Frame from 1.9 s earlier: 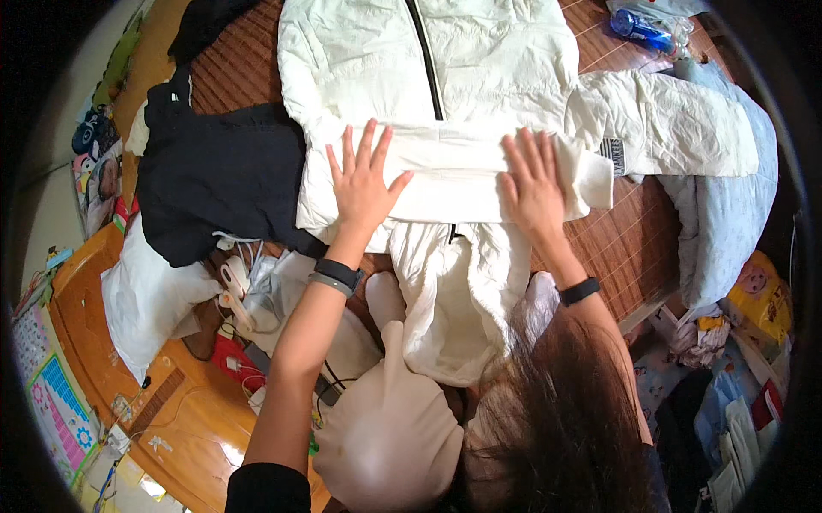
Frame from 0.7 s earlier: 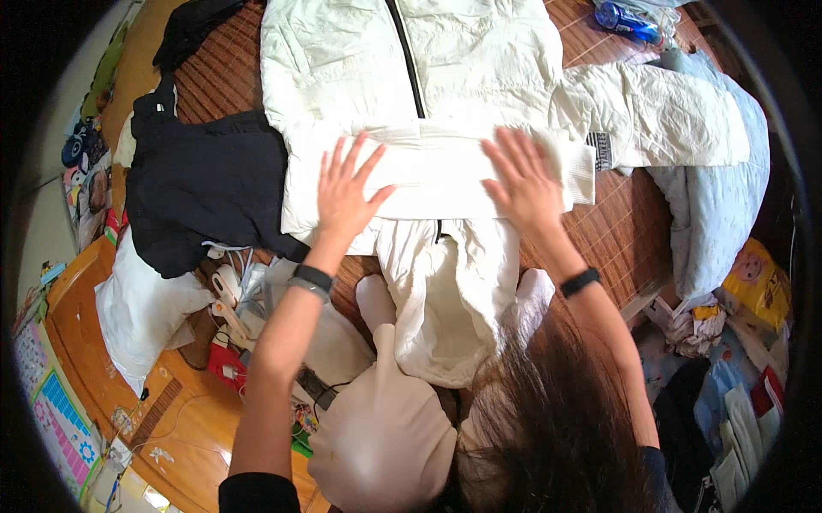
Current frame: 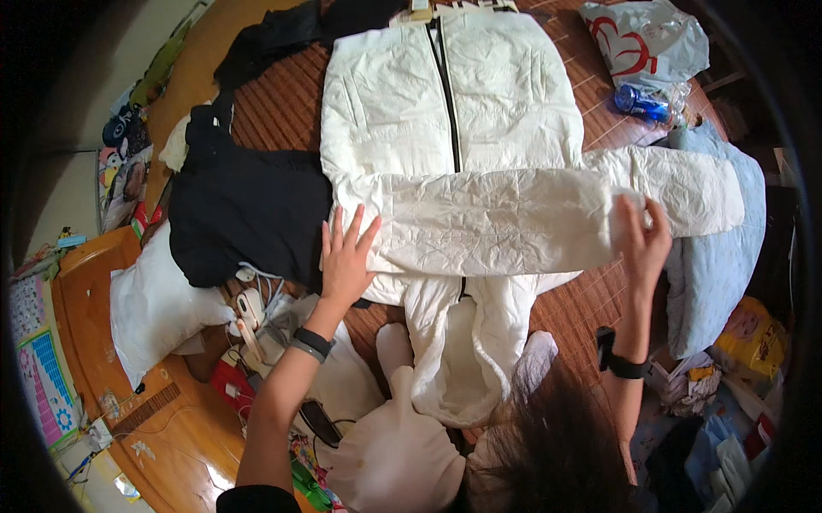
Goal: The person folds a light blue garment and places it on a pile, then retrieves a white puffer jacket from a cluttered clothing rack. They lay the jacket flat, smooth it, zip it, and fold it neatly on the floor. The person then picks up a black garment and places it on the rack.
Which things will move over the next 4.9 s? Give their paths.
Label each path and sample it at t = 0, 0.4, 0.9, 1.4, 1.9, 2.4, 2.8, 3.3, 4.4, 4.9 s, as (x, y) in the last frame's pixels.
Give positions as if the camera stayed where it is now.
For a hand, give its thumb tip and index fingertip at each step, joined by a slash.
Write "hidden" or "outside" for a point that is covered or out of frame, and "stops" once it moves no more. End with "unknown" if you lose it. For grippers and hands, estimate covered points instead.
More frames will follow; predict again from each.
white puffer jacket: (455, 160) (446, 211) (451, 169) (452, 168) (465, 185) (465, 182) (458, 184) (464, 191) (462, 179) (458, 189)
left hand: (375, 268)/(380, 218) (258, 245)/(278, 231) (414, 241)/(409, 208) (472, 274)/(447, 219) (335, 238)/(349, 204) (313, 221)/(284, 202) (320, 236)/(316, 228) (325, 227)/(308, 212) (441, 240)/(425, 195) (386, 244)/(387, 226)
right hand: (626, 200)/(632, 199) (271, 35)/outside (496, 232)/(505, 199) (499, 236)/(524, 202) (593, 218)/(600, 210) (627, 219)/(626, 209) (616, 227)/(609, 227) (603, 236)/(607, 224) (527, 227)/(541, 195) (516, 260)/(515, 241)

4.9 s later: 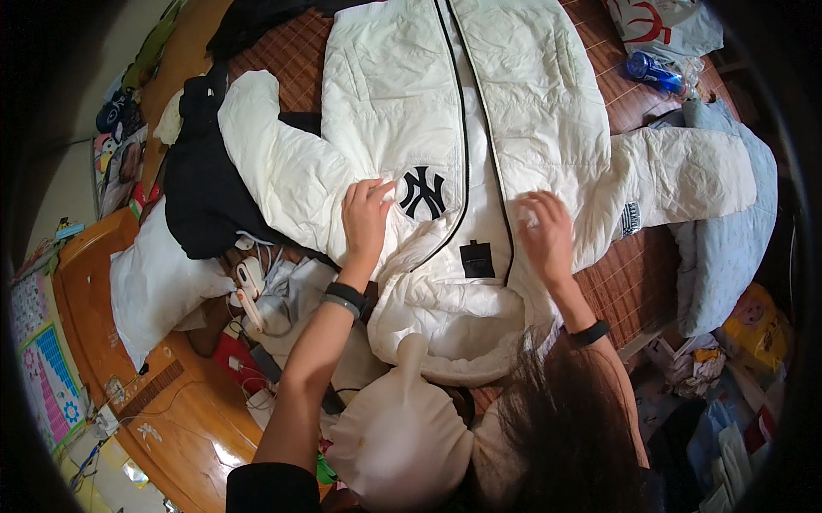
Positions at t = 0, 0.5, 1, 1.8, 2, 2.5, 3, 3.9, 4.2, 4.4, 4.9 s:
white puffer jacket: (465, 147) (467, 147) (461, 150) (462, 154) (460, 148) (464, 147) (460, 148) (465, 142) (470, 136) (472, 135) (468, 115)
left hand: (390, 205)/(391, 187) (366, 185)/(365, 179) (407, 183)/(398, 179) (391, 207)/(370, 168) (373, 197)/(371, 183) (412, 233)/(406, 189) (405, 223)/(381, 178) (468, 191)/(455, 150) (488, 194)/(477, 159) (454, 108)/(442, 78) (433, 42)/(429, 28)
right hand: (526, 223)/(525, 203) (469, 177)/(436, 180) (426, 189)/(416, 190) (404, 185)/(381, 191) (393, 193)/(392, 179) (432, 190)/(414, 173) (467, 210)/(480, 160) (557, 208)/(566, 173) (554, 205)/(562, 167) (532, 120)/(544, 83) (493, 54)/(484, 36)

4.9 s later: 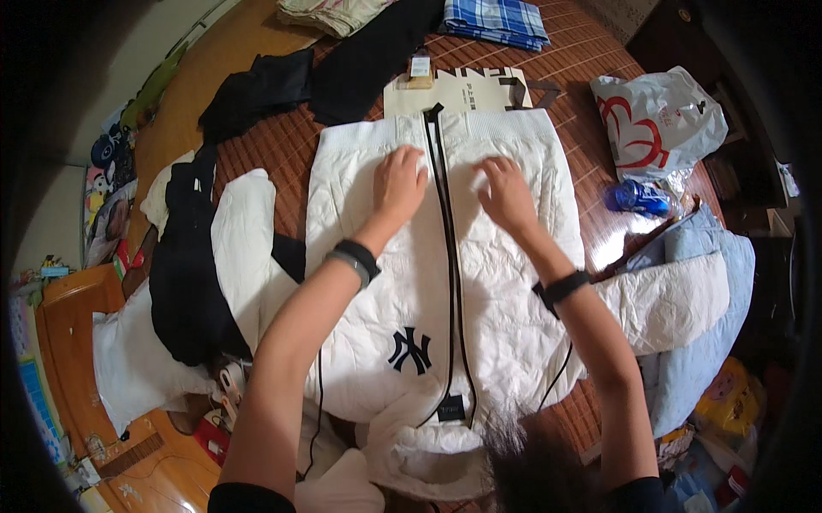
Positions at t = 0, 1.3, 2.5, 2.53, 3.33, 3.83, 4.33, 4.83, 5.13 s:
white puffer jacket: (450, 256) (446, 261) (456, 313) (456, 313) (454, 329) (450, 333) (452, 323) (453, 271) (448, 276)
left hand: (423, 170)/(421, 153) (384, 97)/(381, 102) (481, 232)/(469, 241) (481, 232)/(469, 241) (470, 249)/(455, 255) (458, 261)/(446, 253) (463, 255)/(462, 244) (456, 346)/(459, 339) (442, 424)/(443, 419)
right hand: (482, 190)/(476, 167) (462, 140)/(469, 138) (477, 272)/(474, 279) (478, 271)/(475, 278) (487, 270)/(481, 276) (487, 259)/(478, 263) (484, 179)/(492, 173) (470, 46)/(482, 50) (462, 55)/(472, 55)

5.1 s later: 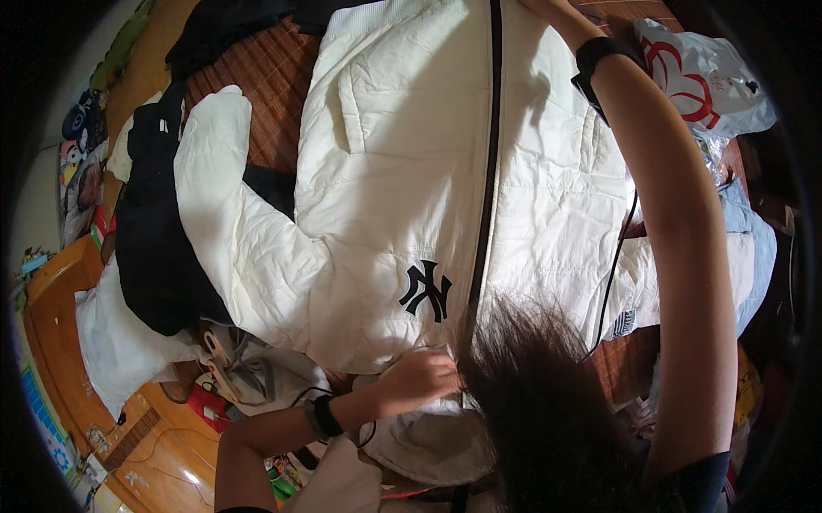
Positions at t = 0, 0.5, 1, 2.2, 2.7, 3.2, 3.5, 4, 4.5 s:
white puffer jacket: (473, 212) (471, 207) (472, 189) (477, 252) (467, 236) (470, 238) (472, 249) (466, 241) (465, 242)
left hand: (456, 388)/(457, 382) (429, 201)/(436, 166) (414, 112)/(407, 67) (441, 356)/(468, 326) (456, 384)/(490, 361) (372, 284)/(419, 280) (311, 282)/(361, 269) (369, 289)/(341, 261) (377, 303)/(337, 263)
right hand: outside (519, 53)/(519, 21) (532, 115)/(536, 76) (605, 287)/(629, 264) (708, 279)/(704, 276) (473, 379)/(463, 345) (526, 338)/(536, 312) (562, 312)/(583, 282) (567, 311)/(585, 284)

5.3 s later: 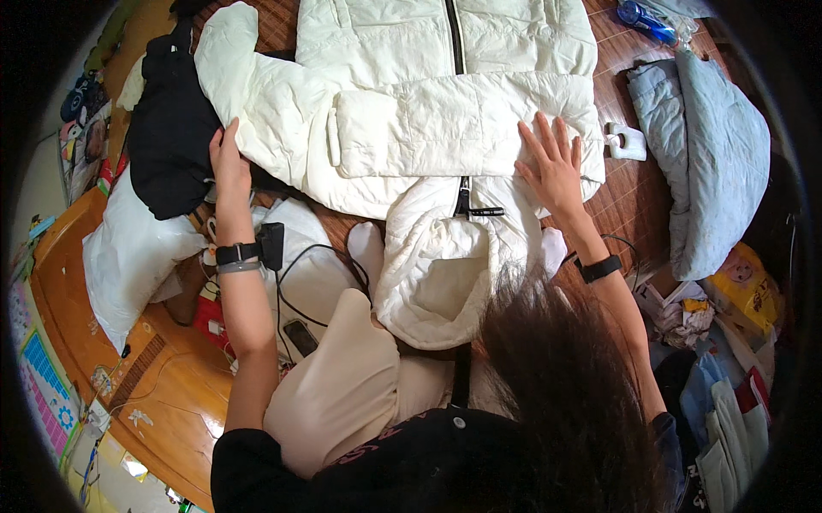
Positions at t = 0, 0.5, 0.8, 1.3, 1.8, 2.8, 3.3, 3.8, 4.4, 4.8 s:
white puffer jacket: (450, 90) (451, 87) (454, 82) (448, 81) (439, 74) (451, 83) (445, 83) (444, 80) (454, 78) (456, 81)
left hand: (231, 116)/(226, 120) (253, 116)/(224, 109) (404, 173)/(410, 145) (370, 167)/(388, 147) (348, 162)/(377, 128) (406, 149)/(423, 118) (366, 123)/(361, 92) (333, 96)/(328, 83) (385, 158)/(407, 115) (454, 146)/(470, 108)
right hand: (518, 162)/(521, 124) (479, 212)/(472, 192) (529, 129)/(477, 101) (457, 64)/(428, 67) (563, 107)/(589, 95) (600, 139)/(604, 153) (617, 143)/(611, 134) (621, 126)/(621, 118) (594, 112)/(612, 136) (531, 114)/(529, 81)

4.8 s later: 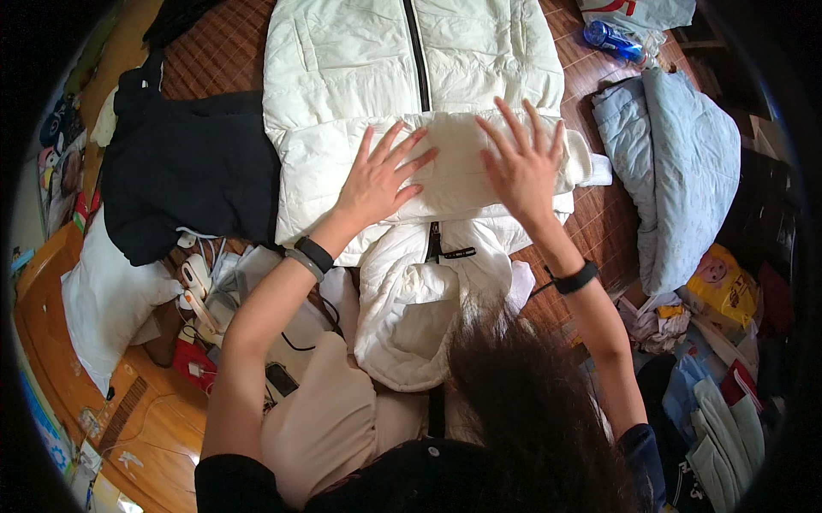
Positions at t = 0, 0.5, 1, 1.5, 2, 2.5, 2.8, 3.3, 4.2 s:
white puffer jacket: (421, 122) (421, 126) (418, 129) (420, 131) (418, 131) (420, 116) (418, 113) (418, 119) (413, 104)
left hand: (420, 188)/(436, 149) (422, 189)/(440, 156) (359, 179)/(361, 140) (356, 300)/(395, 284) (373, 202)/(394, 204) (382, 182)/(362, 152) (350, 137)/(363, 132) (359, 115)/(345, 88) (302, 247)/(325, 219)
right hand: (496, 151)/(494, 118) (477, 154)/(484, 118) (534, 160)/(546, 128) (499, 302)/(461, 290) (505, 232)/(487, 219) (499, 163)/(512, 135) (507, 126)/(515, 109) (479, 123)/(480, 84) (548, 223)/(533, 188)

